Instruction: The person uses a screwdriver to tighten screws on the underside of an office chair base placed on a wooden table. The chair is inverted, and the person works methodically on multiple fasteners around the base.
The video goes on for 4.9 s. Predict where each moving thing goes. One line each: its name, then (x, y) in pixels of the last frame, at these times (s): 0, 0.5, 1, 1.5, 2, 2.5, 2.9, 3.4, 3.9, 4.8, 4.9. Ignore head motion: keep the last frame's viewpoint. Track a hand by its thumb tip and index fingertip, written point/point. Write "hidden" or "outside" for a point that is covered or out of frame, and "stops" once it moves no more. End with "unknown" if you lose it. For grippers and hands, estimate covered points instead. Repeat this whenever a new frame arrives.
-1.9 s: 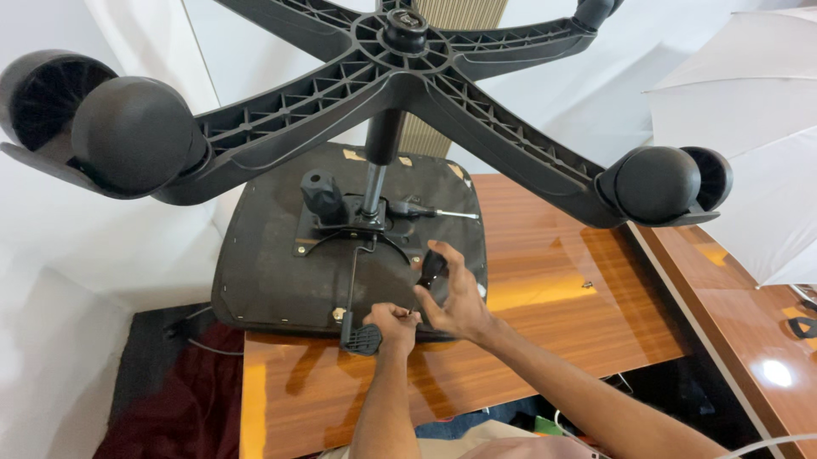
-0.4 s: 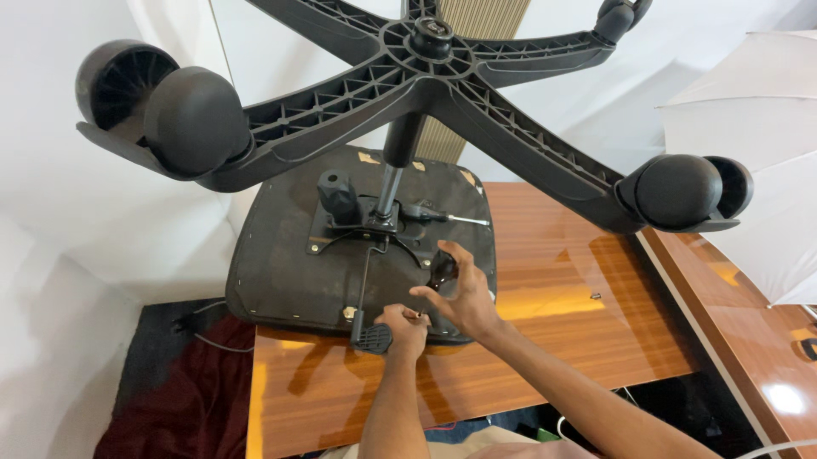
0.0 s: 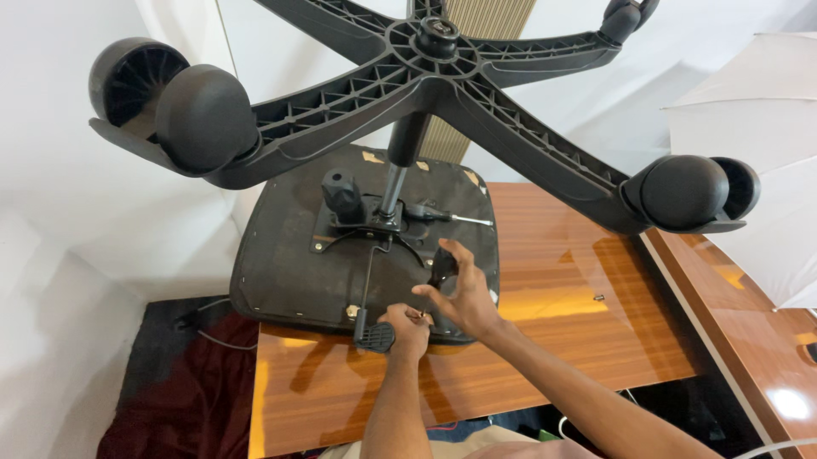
black-handled screwdriver: (439, 273) (443, 270) (437, 277) (435, 276) (437, 274) (439, 273) (436, 275) (430, 278) (436, 272) (455, 266) (454, 267)
left hand: (424, 322)/(419, 323) (425, 321)/(418, 320) (434, 333)/(417, 310) (432, 340)/(419, 310) (431, 337)/(416, 308) (426, 326)/(413, 313) (430, 335)/(414, 312) (428, 332)/(414, 309) (420, 334)/(419, 316) (420, 315)/(411, 314) (418, 320)/(416, 320)
right hand: (418, 289)/(449, 241) (420, 289)/(455, 237) (414, 294)/(446, 246) (417, 292)/(438, 248) (423, 285)/(445, 241) (425, 285)/(443, 240) (421, 290)/(440, 243) (414, 293)/(430, 246) (417, 291)/(442, 239) (450, 274)/(468, 226) (442, 275)/(462, 226)

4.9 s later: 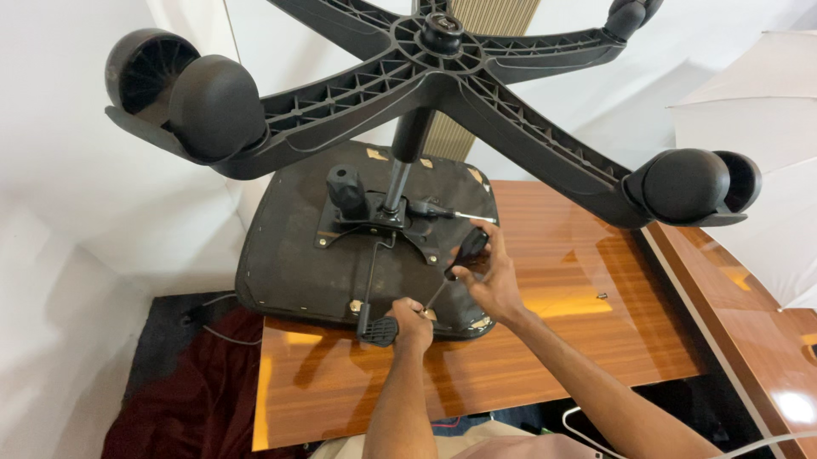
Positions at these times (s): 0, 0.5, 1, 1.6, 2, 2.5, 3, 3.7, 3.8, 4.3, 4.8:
left hand: (424, 315)/(421, 315) (423, 318)/(417, 314) (422, 328)/(420, 317) (443, 327)/(420, 298) (451, 274)/(452, 260) (462, 262)/(452, 244) (447, 285)/(440, 261) (433, 307)/(430, 287) (432, 303)/(433, 291) (457, 274)/(451, 250) (462, 268)/(457, 251)
right hand: (449, 269)/(469, 221) (437, 271)/(464, 220) (440, 277)/(471, 227) (450, 278)/(472, 224) (446, 272)/(465, 222) (460, 258)/(469, 219) (462, 256)/(469, 215) (473, 245)/(473, 215) (472, 248)/(476, 224) (467, 245)/(467, 220) (460, 247)/(464, 223)

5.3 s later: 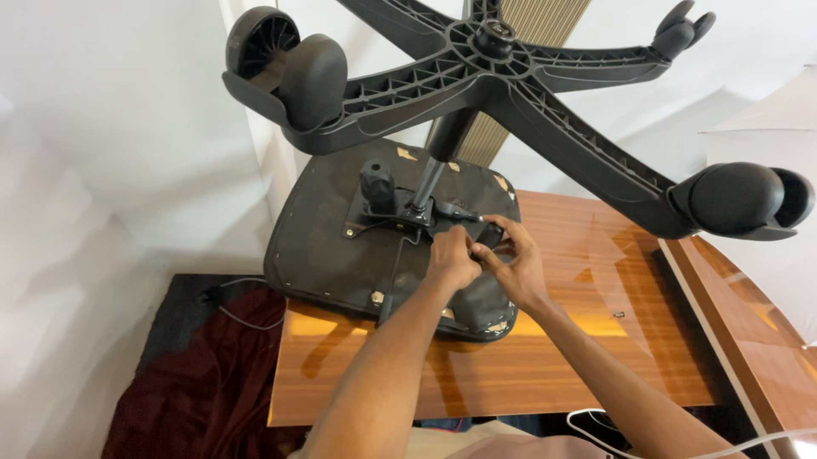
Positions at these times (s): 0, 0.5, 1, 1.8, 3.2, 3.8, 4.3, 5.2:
black-handled screwdriver: (480, 251) (475, 255) (477, 254) (473, 255) (471, 261) (472, 265) stops
left hand: (484, 265)/(467, 246) (480, 277)/(465, 254) (479, 274)/(469, 257) (475, 268)/(461, 256) (474, 281)/(459, 267) (465, 285)/(454, 270) (467, 330)/(452, 306) (460, 349)/(455, 321)
right hand: (475, 248)/(483, 218) (470, 260)/(478, 220) (476, 257)/(482, 216) (470, 258)/(479, 220) (475, 260)/(470, 230) (462, 275)/(481, 234) (461, 272)/(487, 234) (458, 280)/(488, 236)

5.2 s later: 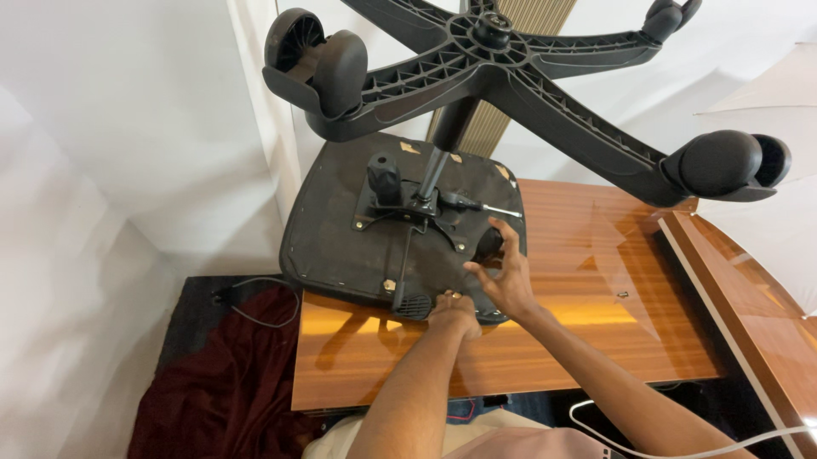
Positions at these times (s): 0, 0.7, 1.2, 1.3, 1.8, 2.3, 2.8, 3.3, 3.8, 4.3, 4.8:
left hand: (473, 333)/(465, 306) (473, 333)/(464, 306) (473, 334)/(464, 309) (472, 335)/(464, 309) (472, 336)/(462, 310) (471, 336)/(462, 313) (471, 335)/(462, 305) (470, 335)/(460, 301) (451, 346)/(454, 297) (452, 350)/(455, 300) (452, 339)/(453, 296)
right hand: (468, 265)/(494, 219) (461, 265)/(485, 214) (457, 264)/(486, 218) (461, 262)/(488, 217) (454, 264)/(479, 214) (463, 262)/(480, 212) (459, 260)/(482, 212) (457, 258)/(480, 211) (463, 261)/(480, 210) (457, 261)/(490, 211) (460, 261)/(475, 211)

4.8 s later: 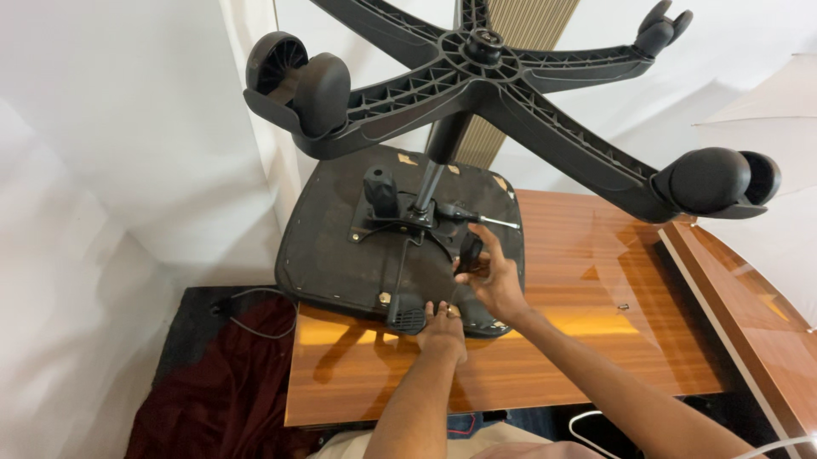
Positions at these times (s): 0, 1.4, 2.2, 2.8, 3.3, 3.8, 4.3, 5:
black-handled screwdriver: (468, 258) (469, 259) (517, 234) (527, 241) (542, 239) (554, 236) (542, 248) (513, 294)
black office chair: (433, 170) (433, 170) (433, 170) (429, 177) (394, 181) (420, 201) (410, 196) (360, 188)
left hand: (450, 353)/(451, 309) (455, 350)/(454, 312) (435, 333)/(432, 321) (412, 332)/(412, 326) (331, 327)/(338, 302) (404, 374)/(361, 318) (429, 381)/(400, 376) (297, 352)/(281, 345)
right hand: (458, 275)/(473, 225) (457, 273)/(481, 223) (513, 233)/(553, 200) (521, 241)/(554, 202) (535, 223)/(537, 211) (516, 230)/(532, 232) (479, 242)/(498, 243) (474, 275)/(496, 288)

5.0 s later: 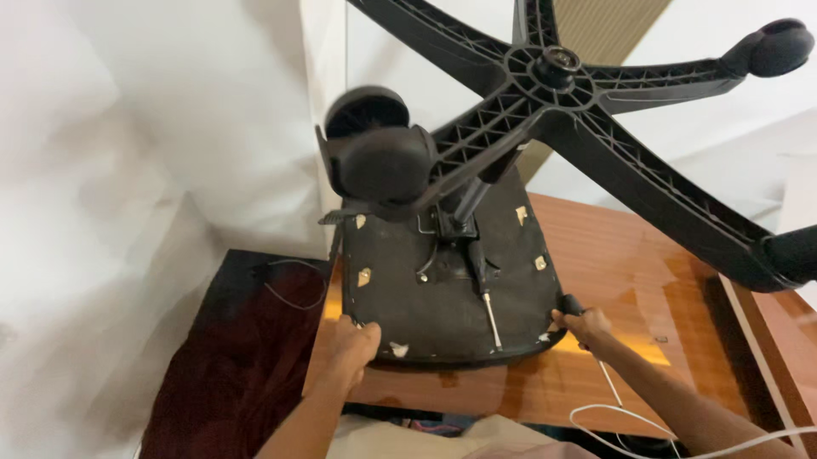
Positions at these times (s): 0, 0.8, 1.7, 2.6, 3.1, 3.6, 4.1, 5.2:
black-handled screwdriver: (588, 342) (517, 310) (395, 268) (408, 281) (401, 279) (390, 267) stops
black office chair: (470, 198) (408, 167) (386, 162) stops
left hand: (370, 333)/(356, 322) (322, 298)/(318, 280) (329, 337)/(362, 295) (361, 325)/(388, 302) (361, 327)/(386, 304) (358, 337)/(381, 306) (347, 356)/(376, 309) (353, 345)/(382, 305)
right hand: (551, 311)/(571, 331) (502, 275)/(510, 292) (399, 266)/(415, 253) (415, 273)/(435, 269) (406, 272)/(426, 261) (394, 269)/(406, 242) (395, 267)/(406, 239) (407, 264)/(410, 244)

